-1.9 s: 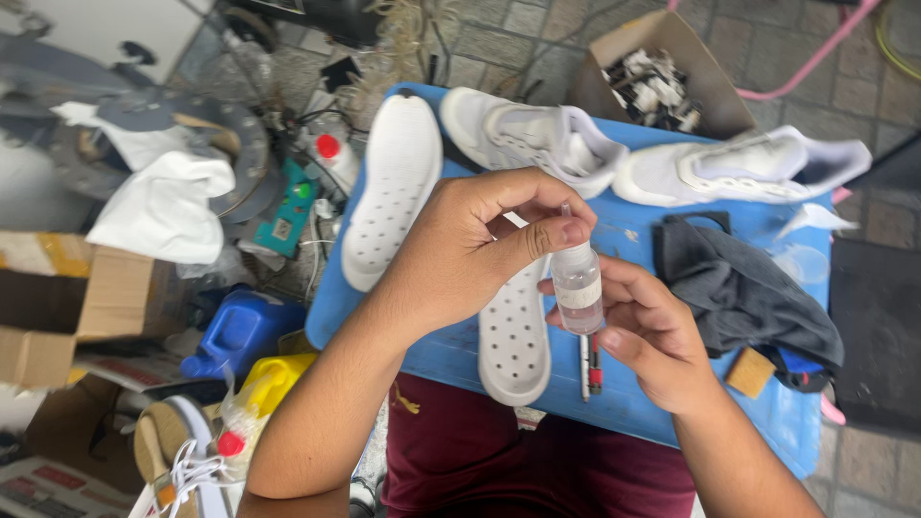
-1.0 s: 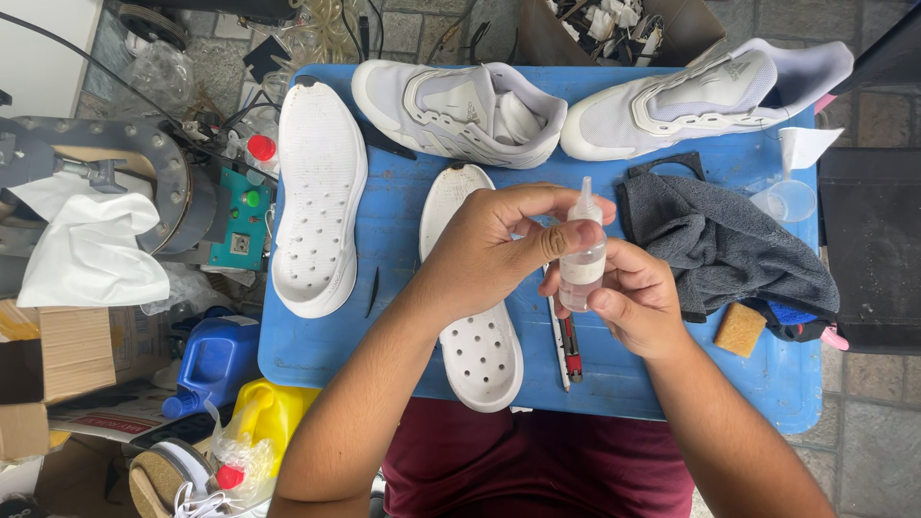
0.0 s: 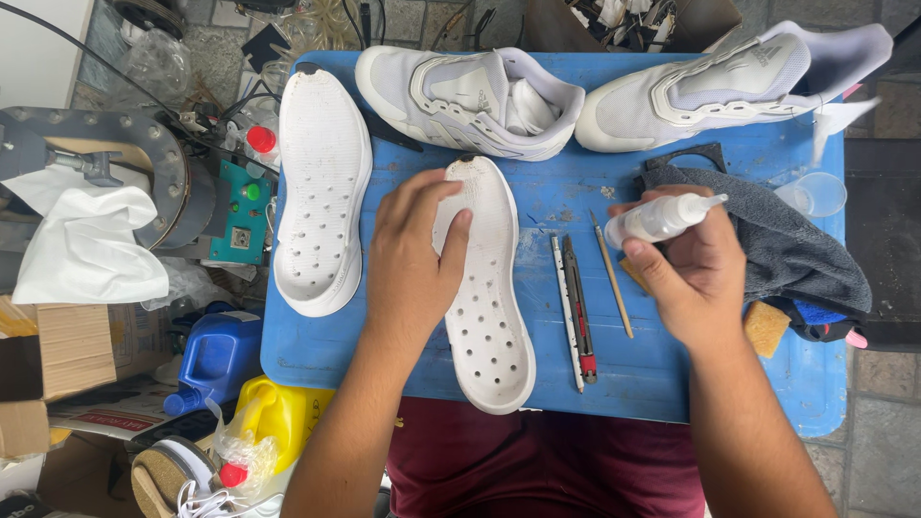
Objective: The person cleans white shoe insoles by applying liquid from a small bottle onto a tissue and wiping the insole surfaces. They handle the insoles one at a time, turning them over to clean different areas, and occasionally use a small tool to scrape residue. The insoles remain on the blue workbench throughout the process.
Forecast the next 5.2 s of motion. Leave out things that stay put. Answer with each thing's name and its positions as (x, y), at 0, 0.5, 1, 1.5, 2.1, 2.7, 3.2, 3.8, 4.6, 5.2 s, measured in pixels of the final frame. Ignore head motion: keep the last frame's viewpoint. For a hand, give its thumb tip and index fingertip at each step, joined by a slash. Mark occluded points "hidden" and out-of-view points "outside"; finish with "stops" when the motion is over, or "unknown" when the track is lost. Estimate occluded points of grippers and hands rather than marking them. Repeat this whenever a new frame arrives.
small clear squeeze bottle: (661, 219) (613, 175) (604, 176) stops
white perforated shoe sole: (485, 285) (493, 299) (476, 301) (458, 307) stops
folded white tissue piece: hidden hidden hidden hidden hidden hidden hidden hidden (522, 108) (501, 126)
crumpled white tissue: (528, 108) (528, 108) (528, 108) (528, 108) (528, 108) (528, 108) (528, 108) (528, 108) (520, 102) (506, 125)
orange rubber block: (766, 328) (766, 328) (755, 324) (744, 321) (758, 326) (668, 225) (656, 238) stops
dark gray and blue cloth: (784, 252) (784, 252) (784, 252) (784, 252) (784, 252) (771, 257) (656, 210) stops
red and black utility knife: (578, 308) (578, 308) (578, 308) (578, 308) (578, 308) (578, 308) (581, 330) (589, 320) (567, 299) (567, 299)
white patterned pencil: (567, 312) (567, 312) (567, 312) (567, 312) (567, 312) (567, 312) (562, 321) (547, 291) (521, 258) (521, 258)
left hand: (466, 215)/(454, 185) (446, 231)/(442, 185) (437, 199)/(436, 186) (437, 207)/(435, 183) (441, 265)/(415, 212) (519, 296)/(548, 276) (551, 282)/(555, 278) (543, 246)/(541, 244) (451, 125)/(442, 117) (503, 168)/(482, 119)
right hand: (628, 244)/(648, 200) (598, 200)/(628, 162) (648, 229)/(667, 214) (723, 335)/(743, 324) (718, 364)/(751, 357) (656, 258)/(677, 235) (577, 326)/(579, 302) (575, 331)/(583, 306) (537, 115)/(549, 108) (512, 124)/(520, 113)

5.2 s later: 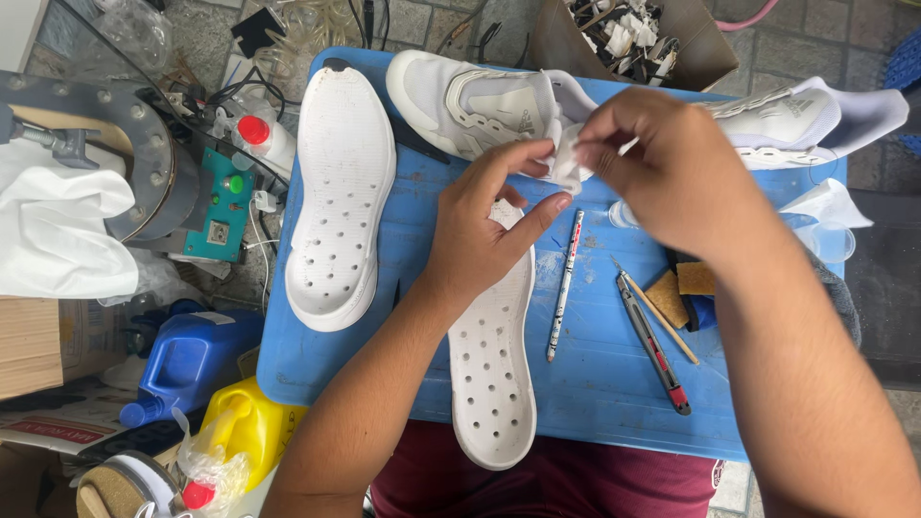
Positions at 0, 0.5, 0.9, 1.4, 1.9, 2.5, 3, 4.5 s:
folded white tissue piece: (567, 155) (566, 186) (486, 151) (515, 163) (572, 229) (567, 256) (557, 237) (631, 322)
crumpled white tissue: (573, 155) (596, 214) (647, 151) (563, 129) (577, 132) stops
left hand: (564, 199)/(547, 146) (540, 187)/(545, 185) (469, 143)/(471, 137) (500, 152)/(494, 138) (564, 217)/(556, 202) (556, 249)/(561, 252) (553, 238)/(552, 224) (638, 324)/(625, 307)
right hand: (579, 155)/(587, 144) (619, 230)/(626, 234) (668, 154)/(676, 136) (583, 125)/(577, 125) (579, 226)/(584, 205) (600, 271)/(586, 257) (625, 251)/(650, 247) (646, 336)/(654, 308)

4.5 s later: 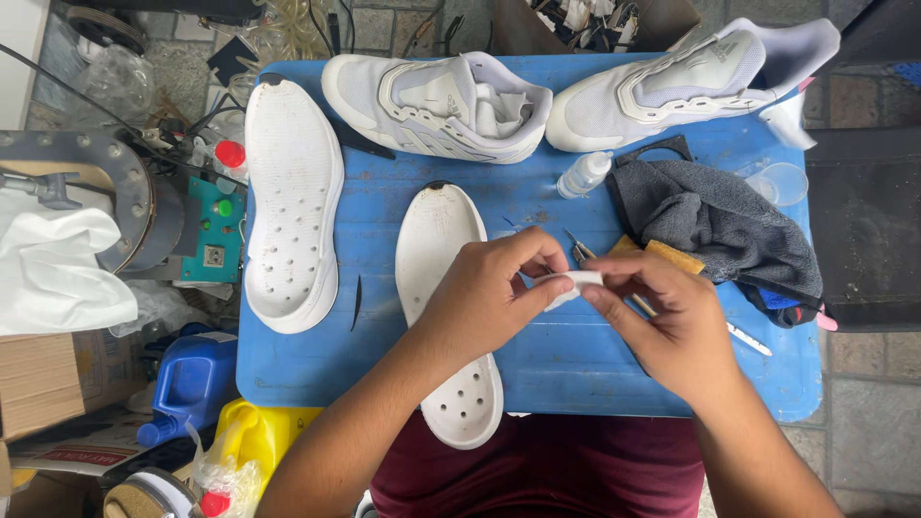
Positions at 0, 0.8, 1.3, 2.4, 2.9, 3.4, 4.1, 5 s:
small clear squeeze bottle: (584, 174) (584, 174) (568, 185) (526, 210) (521, 211) (519, 209) (520, 213) (576, 169)
folded white tissue piece: (570, 285) (456, 210) (452, 219) (461, 223) (458, 226) (458, 226) (458, 224) (459, 236)
left hand: (573, 285)/(559, 270) (441, 209)/(435, 202) (438, 204)/(439, 194) (452, 216)/(439, 211) (448, 217)/(439, 211) (446, 218)/(440, 212) (446, 217)/(440, 212) (438, 226)/(439, 215)
right hand: (590, 297)/(594, 269) (568, 218)/(621, 148) (547, 202)/(574, 164) (536, 223)/(519, 189) (535, 225)/(512, 191) (543, 218)/(517, 187) (543, 220)/(522, 195) (559, 192)/(595, 134)

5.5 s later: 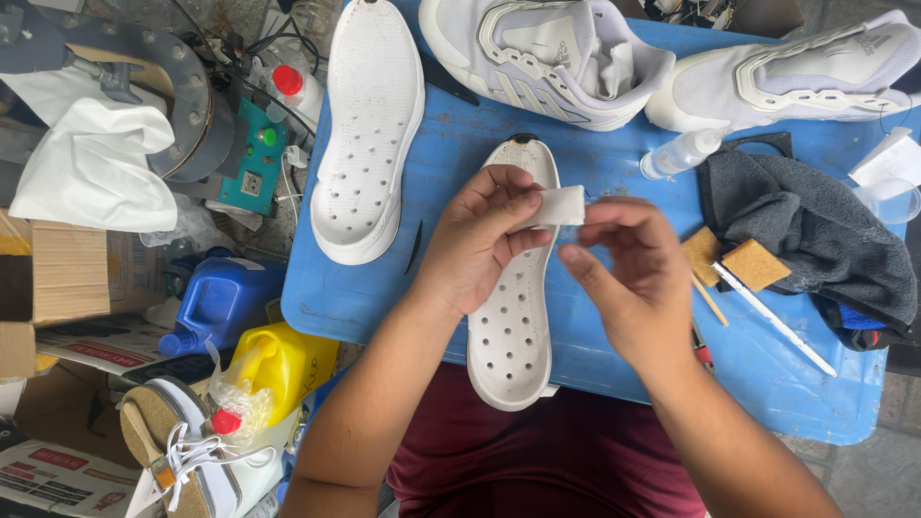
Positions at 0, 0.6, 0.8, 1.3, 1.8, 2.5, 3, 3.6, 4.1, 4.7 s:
white perforated shoe sole: (512, 282) (508, 275) (511, 273) (506, 272) (506, 271) (511, 268) (512, 267) (515, 266) (513, 264) (507, 264)
folded white tissue piece: (557, 207) (565, 187) (530, 179) (492, 196) hidden hidden hidden (478, 268) hidden hidden
left hand: (529, 196)/(527, 183) (521, 264)/(459, 196) (568, 370)/(479, 249) (531, 357)/(446, 234) (530, 356)/(445, 234) (533, 353)/(449, 232) (531, 355)/(450, 235) (531, 353)/(449, 232) (530, 352)/(452, 235) (533, 347)/(446, 227)
right hand: (570, 257)/(594, 223) (565, 191)/(577, 181) (525, 186)/(527, 173) (501, 209)/(493, 200) (501, 233)/(480, 219) (508, 207)/(494, 193) (532, 223)/(523, 214) (492, 269)/(478, 255) (532, 206)/(527, 196) (494, 235)/(484, 227)

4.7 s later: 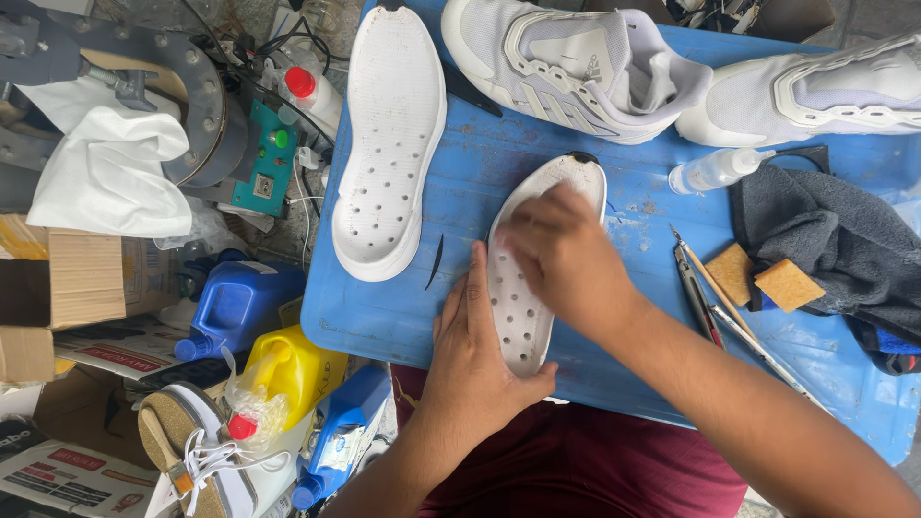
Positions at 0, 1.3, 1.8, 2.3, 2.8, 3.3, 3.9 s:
white perforated shoe sole: (525, 279) (528, 273) (525, 274) (518, 273) (524, 272) (530, 271) (516, 248)
folded white tissue piece: hidden (546, 286) (516, 256) (517, 243) (512, 252) hidden hidden
left hand: (553, 369)/(468, 246) (550, 368)/(463, 241) (478, 320)/(475, 250) (480, 268)/(508, 228) (472, 252)/(504, 232) (474, 253)/(506, 226) (466, 246)/(495, 205)
right hand: (517, 254)/(507, 246) (553, 297)/(536, 284) (532, 261)/(526, 249) (525, 238)/(529, 227) (521, 259)/(509, 250) (509, 304)/(502, 288) (507, 352)/(500, 329)

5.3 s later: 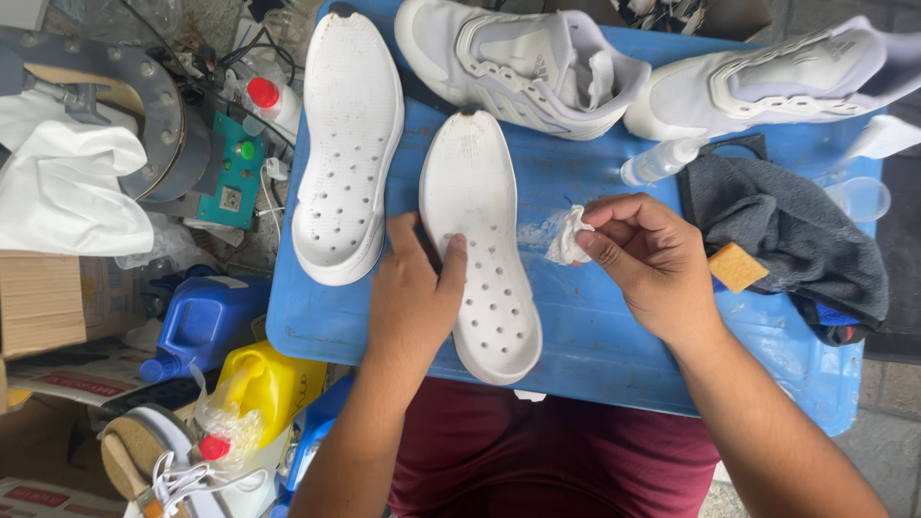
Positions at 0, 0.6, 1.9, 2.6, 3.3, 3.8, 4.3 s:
small clear squeeze bottle: (659, 161) (659, 161) (659, 161) (634, 176) stops
folded white tissue piece: (568, 236) (577, 211) (589, 213) (561, 191) (557, 191) (557, 193) (556, 185)
left hand: (458, 244)/(421, 226) (569, 209)/(569, 200) (581, 232)/(580, 214) (545, 196)/(549, 182) (540, 190)/(547, 181) (540, 193)/(546, 184) (537, 187)/(544, 175)
right hand: (585, 243)/(588, 226) (628, 231)/(682, 192) (604, 240)/(610, 213) (616, 204)/(648, 155) (650, 198)/(629, 155) (647, 197)/(632, 155) (626, 203)/(640, 157)

